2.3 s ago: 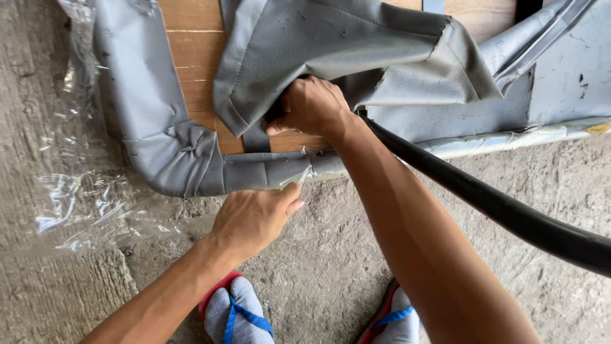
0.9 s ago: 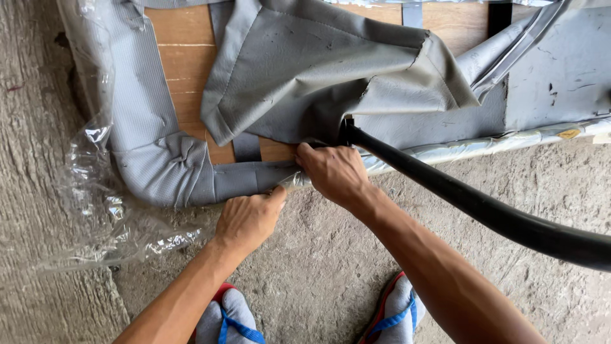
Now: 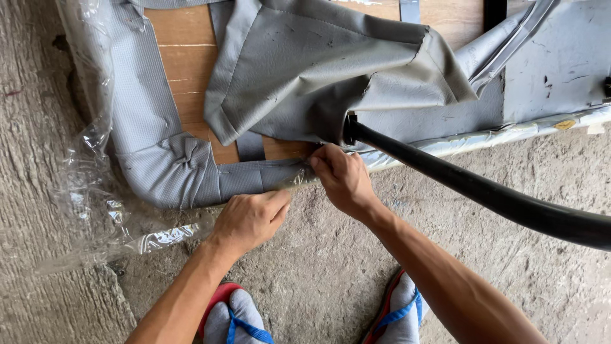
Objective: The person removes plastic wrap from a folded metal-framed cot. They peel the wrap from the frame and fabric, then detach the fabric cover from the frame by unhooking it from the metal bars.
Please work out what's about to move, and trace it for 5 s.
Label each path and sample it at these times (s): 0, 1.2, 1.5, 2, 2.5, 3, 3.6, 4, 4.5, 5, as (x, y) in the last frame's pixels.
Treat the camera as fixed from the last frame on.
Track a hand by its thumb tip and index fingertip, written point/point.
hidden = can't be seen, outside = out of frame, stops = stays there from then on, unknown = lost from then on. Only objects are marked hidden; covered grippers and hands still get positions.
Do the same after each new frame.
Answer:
clear plastic wrap: (124, 225) (94, 228) stops
grey vinyl fabric cover: (344, 76) (344, 76) (344, 76) (353, 71) (339, 73) (347, 81) (363, 77) (366, 80) (353, 79) (356, 75)
left hand: (287, 204)/(286, 200) (313, 213)/(304, 171) (324, 192)/(319, 188) (312, 202)/(315, 199) (349, 169)/(335, 152) (361, 173)/(353, 150) (357, 156)/(356, 130) (359, 145)/(357, 134) (365, 134)/(358, 131) (364, 128)/(357, 124)
right hand: (318, 157)/(316, 162) (370, 172)/(381, 176) (366, 176)/(361, 166) (354, 153)/(358, 136) (346, 144)/(356, 134) (351, 136)/(362, 144) (367, 145)/(369, 139) (354, 145)/(359, 131) (353, 137)/(368, 142) (365, 131)/(380, 130)

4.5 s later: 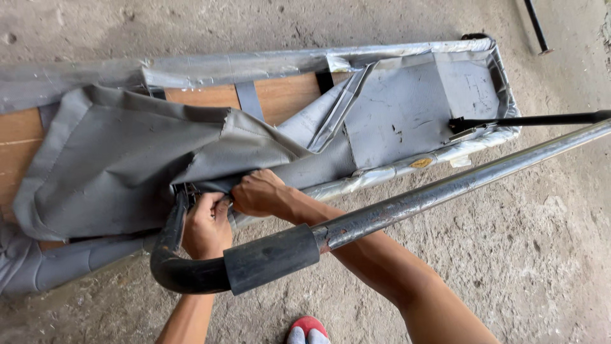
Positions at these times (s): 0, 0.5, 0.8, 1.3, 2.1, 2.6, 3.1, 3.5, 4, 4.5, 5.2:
grey vinyl fabric cover: (205, 153) (202, 150) (206, 155) (208, 154) (207, 153) (213, 154) (219, 151) (241, 160) (232, 164) (224, 161) (225, 157)
left hand: (227, 199)/(222, 197) (226, 193)/(220, 191) (223, 195)/(217, 192) (224, 196)/(219, 195) (222, 192)/(218, 192) (226, 195)/(221, 199) (222, 197)/(215, 196) (294, 230)/(278, 200) (314, 186)/(310, 174) (311, 177)/(312, 175) (316, 178)/(316, 177)
right hand: (235, 202)/(253, 203) (239, 194)/(258, 192) (275, 201)/(284, 183) (286, 184)/(299, 182) (301, 182)/(318, 173) (307, 171)/(310, 173) (306, 177)/(311, 177) (353, 157)/(354, 150) (370, 139)/(375, 131) (382, 134)/(376, 133) (386, 131)/(374, 135)

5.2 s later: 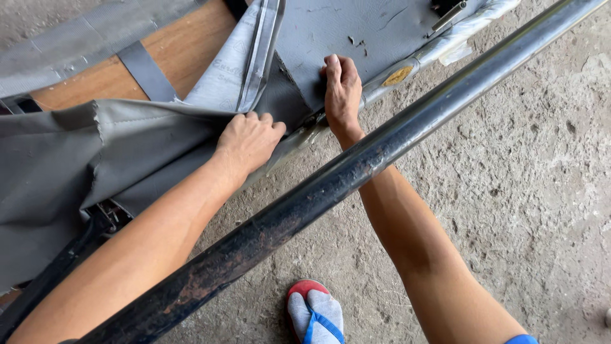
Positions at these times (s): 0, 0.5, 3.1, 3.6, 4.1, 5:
tubular metal cot frame: (344, 177) (344, 177) hidden hidden (93, 161) (93, 161)
left hand: (271, 132)/(271, 130) (297, 124)/(284, 115) unknown
right hand: (332, 45)/(324, 54) (329, 45)/(322, 61) (324, 87)/(316, 84) (329, 99)/(323, 95) (335, 114)/(332, 104) (306, 121)/(310, 111)

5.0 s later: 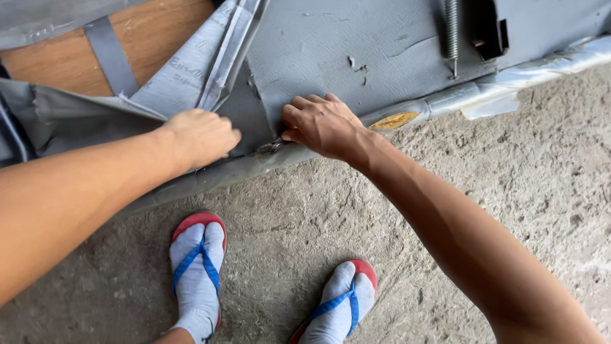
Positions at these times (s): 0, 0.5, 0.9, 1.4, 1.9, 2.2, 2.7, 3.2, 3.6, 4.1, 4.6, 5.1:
clear plastic wrap: hidden hidden (285, 161) (290, 158) (284, 157) (284, 156) (283, 145) (285, 134) (284, 137) (322, 135) (328, 129) (336, 122)
grey vinyl fabric cover: (95, 124) (117, 138) (103, 150) (104, 152) (116, 149) (111, 146) (117, 153) (120, 152) (122, 152) (131, 153) (136, 151) (141, 155)
left hand: (224, 156)/(222, 144) (230, 152)/(227, 146) (264, 186)/(250, 160) (281, 170)/(268, 169) (268, 165)/(260, 165) (264, 163)/(257, 162) (265, 148)/(261, 153) (268, 126)/(274, 141) (262, 124)/(270, 144) (317, 146)/(297, 123) (321, 125)/(328, 113) (332, 122)/(321, 113)
right hand: (284, 139)/(295, 126) (301, 164)/(303, 148) (306, 144)/(313, 142) (310, 150)/(318, 149) (306, 146)/(318, 150) (303, 144)/(317, 153) (300, 125)/(313, 136) (296, 111)/(300, 129) (297, 117)/(303, 133) (338, 120)/(345, 121) (344, 112)/(351, 112) (330, 131)/(345, 121)

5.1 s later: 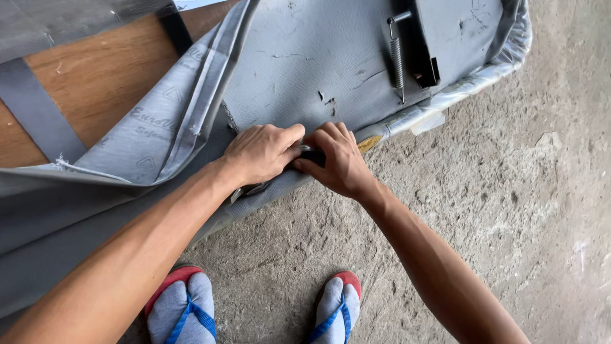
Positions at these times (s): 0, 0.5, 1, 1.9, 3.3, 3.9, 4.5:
clear plastic wrap: (304, 150) (304, 154) (283, 139) (162, 255) (179, 254) (179, 240) (107, 240)
grey vinyl fabric cover: (86, 220) (70, 222) (39, 217) (39, 217) (39, 217) (39, 217) outside
left hand: (301, 150)/(289, 143) (305, 153)/(294, 145) (269, 140)/(258, 146) (130, 301)/(123, 335) (167, 274)/(180, 276) (193, 247)/(196, 262) (153, 252)/(163, 273)
right hand: (299, 159)/(310, 147) (311, 151)/(316, 149) (303, 153)/(314, 137) (274, 145)/(286, 141) (191, 258)/(201, 265) (179, 243)/(164, 237) (140, 201)/(119, 190)

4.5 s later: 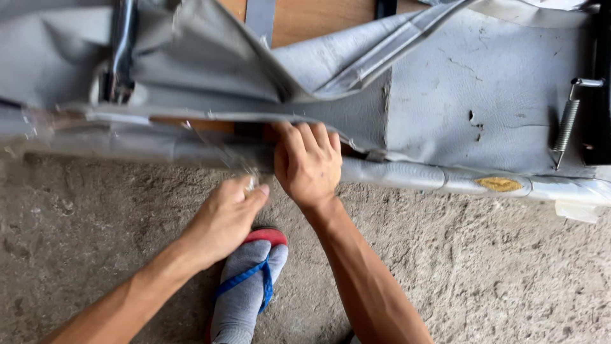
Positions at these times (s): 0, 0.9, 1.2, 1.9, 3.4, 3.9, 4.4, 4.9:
clear plastic wrap: (234, 167) (198, 219) (169, 207) (156, 253) (123, 239) (123, 239) (120, 226) (118, 239)
grey vinyl fabric cover: (200, 67) (254, 170) (231, 154) (225, 132) (203, 156) (235, 138) (205, 147) (201, 141)
left hand: (268, 194)/(263, 216) (304, 236)/(292, 241) (290, 234)/(277, 245) (108, 319)/(115, 308) (60, 145)/(11, 157) (166, 154)/(178, 176) outside (158, 264)/(134, 233)
right hand: (286, 147)/(282, 129) (304, 219)/(308, 212) (287, 196)/(291, 191) (291, 171)/(305, 177) (226, 201)/(244, 192) (195, 180)/(202, 175) (218, 186)/(224, 171) (193, 187)/(198, 179)

